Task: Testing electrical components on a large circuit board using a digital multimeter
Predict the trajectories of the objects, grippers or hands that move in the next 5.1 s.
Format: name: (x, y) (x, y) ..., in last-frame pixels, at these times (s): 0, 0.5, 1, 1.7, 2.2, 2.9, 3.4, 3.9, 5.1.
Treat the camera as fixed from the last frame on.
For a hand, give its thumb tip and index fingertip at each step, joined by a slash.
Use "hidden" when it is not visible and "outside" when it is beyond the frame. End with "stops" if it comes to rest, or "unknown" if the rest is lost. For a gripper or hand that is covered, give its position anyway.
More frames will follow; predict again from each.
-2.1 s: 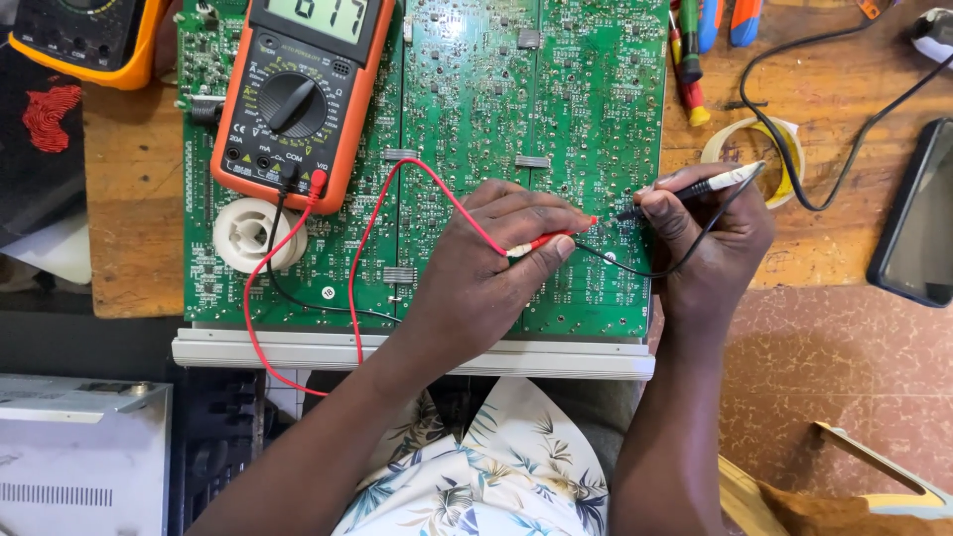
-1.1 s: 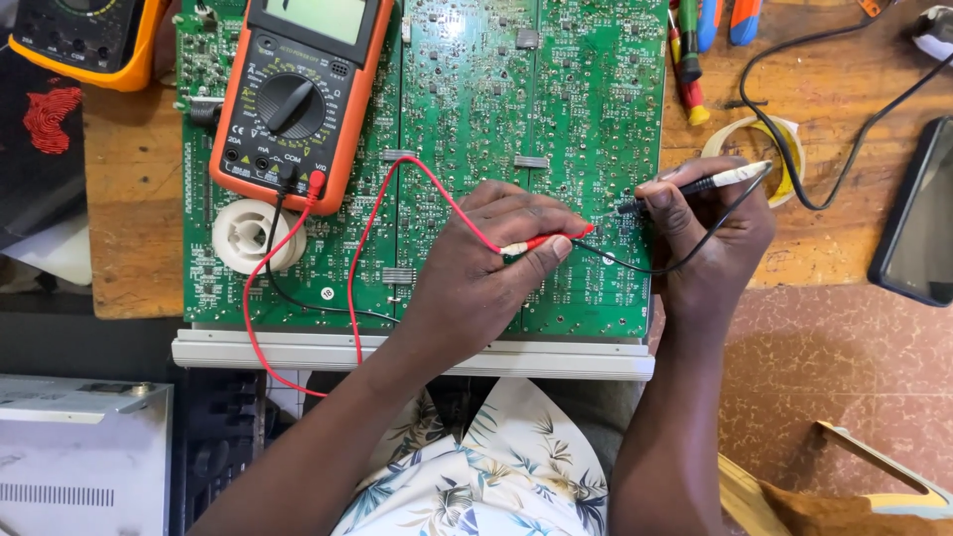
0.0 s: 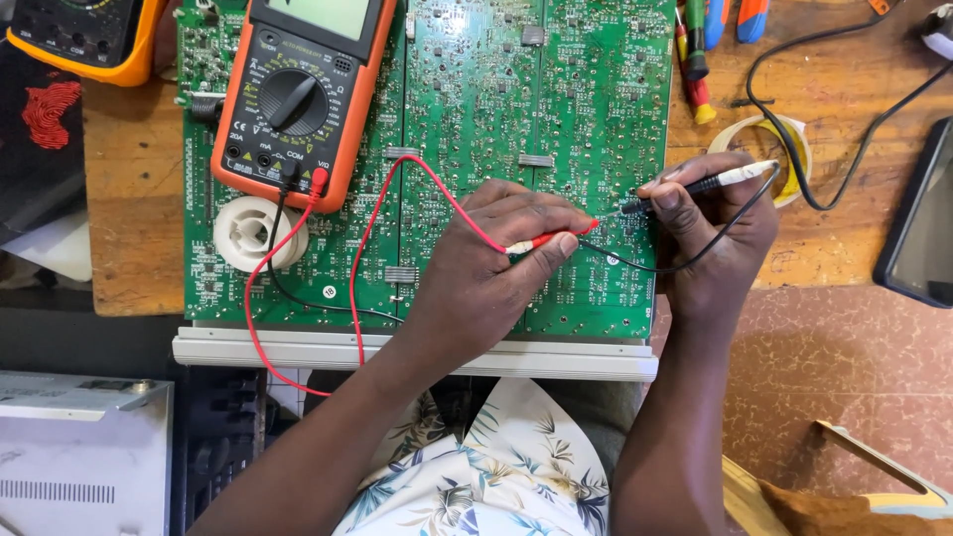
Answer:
red multimeter probe: (549, 238) (549, 239) (549, 240) (488, 6) outside outside outside outside outside
black multimeter probe: (701, 186) (700, 186) (702, 187) outside outside outside outside outside outside
left hand: (575, 238)/(592, 226) (575, 241)/(590, 226) (574, 241)/(592, 229) outside outside outside outside outside outside
right hand: (657, 181)/(678, 180) (663, 183)/(679, 183) (662, 185)/(680, 184) outside outside outside outside outside outside

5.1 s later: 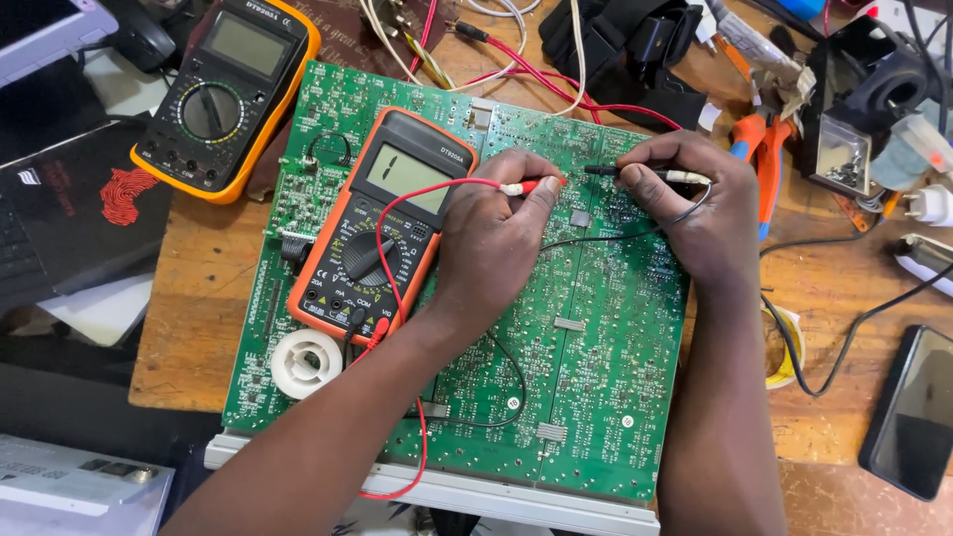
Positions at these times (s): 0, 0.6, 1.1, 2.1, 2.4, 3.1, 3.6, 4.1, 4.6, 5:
black multimeter probe: (648, 173) (645, 174) (645, 171) (712, 136) (695, 140) stops
right hand: (618, 164)/(624, 158) (621, 161)/(624, 161) (626, 157)/(627, 157) (688, 125)/(692, 132) (664, 132)/(673, 138) (653, 138)/(656, 144) (643, 141)/(650, 147) stops

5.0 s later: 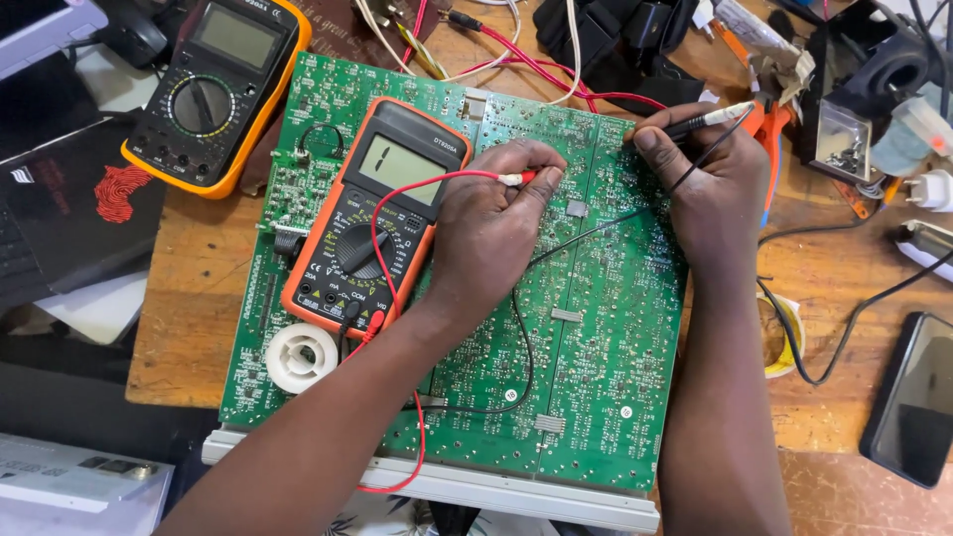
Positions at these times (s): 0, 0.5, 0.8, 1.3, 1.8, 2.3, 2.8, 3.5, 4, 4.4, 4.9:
black multimeter probe: (688, 125) (685, 129) (688, 129) (690, 130) (691, 127) (689, 129) (691, 134) (690, 141) (691, 145) (695, 159) (688, 161)
right hand: (640, 129)/(643, 133) (635, 135)/(643, 138) (638, 136)/(641, 141) (637, 136)/(642, 143) (640, 134)/(650, 138) (637, 137)/(647, 141) (637, 148)/(646, 153) (636, 153)/(641, 157) (634, 156)/(644, 156) (636, 171)/(651, 162) (630, 177)/(645, 155)

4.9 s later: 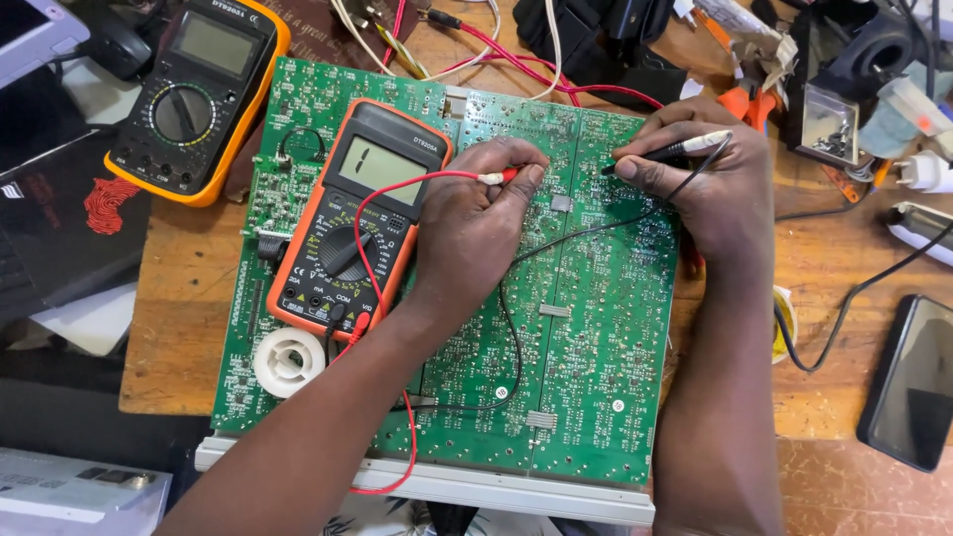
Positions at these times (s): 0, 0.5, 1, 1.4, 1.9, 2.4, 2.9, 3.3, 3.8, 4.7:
red multimeter probe: (509, 176) (510, 176) (510, 176) (517, 177) (524, 180) (552, 197) stops
black multimeter probe: (669, 152) (669, 152) (667, 149) (664, 145) (663, 140) (709, 115) (684, 132) (677, 133) stops
left hand: (533, 166)/(543, 173) (536, 167)/(544, 173) (534, 166)/(544, 173) (538, 169)/(548, 174) (546, 172)/(558, 174) (583, 200)/(584, 191) (579, 196)/(586, 177) stops
right hand: (612, 170)/(626, 147) (611, 169)/(625, 147) (608, 165)/(622, 150) (608, 155)/(620, 151) (610, 154)/(623, 150) (654, 108)/(660, 114) (636, 135)/(656, 132) (633, 136)/(647, 137) (630, 135)/(647, 137) (635, 144)/(650, 141)

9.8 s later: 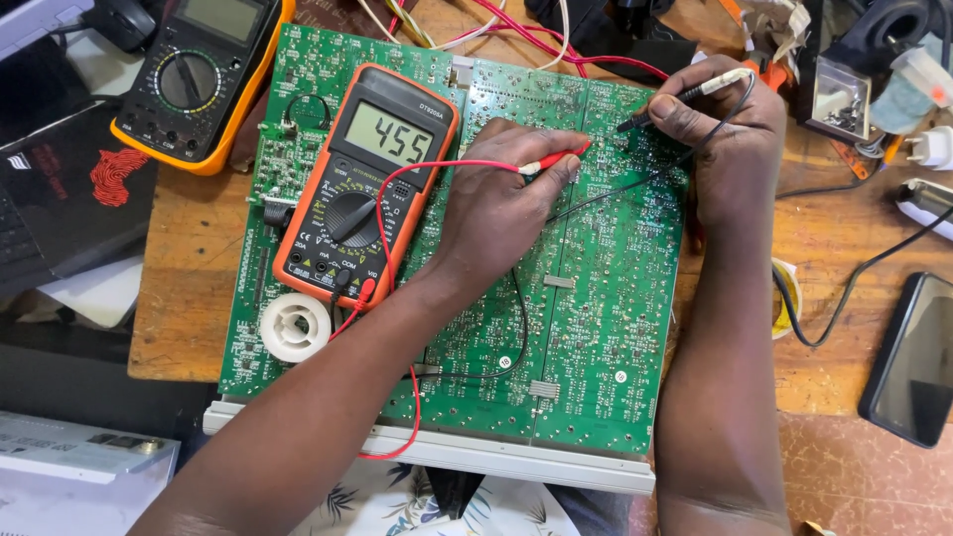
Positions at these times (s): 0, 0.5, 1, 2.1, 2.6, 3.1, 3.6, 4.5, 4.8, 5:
right hand: (650, 104)/(667, 96) (649, 101)/(660, 97) (649, 103)/(660, 96) (641, 114)/(652, 111) stops

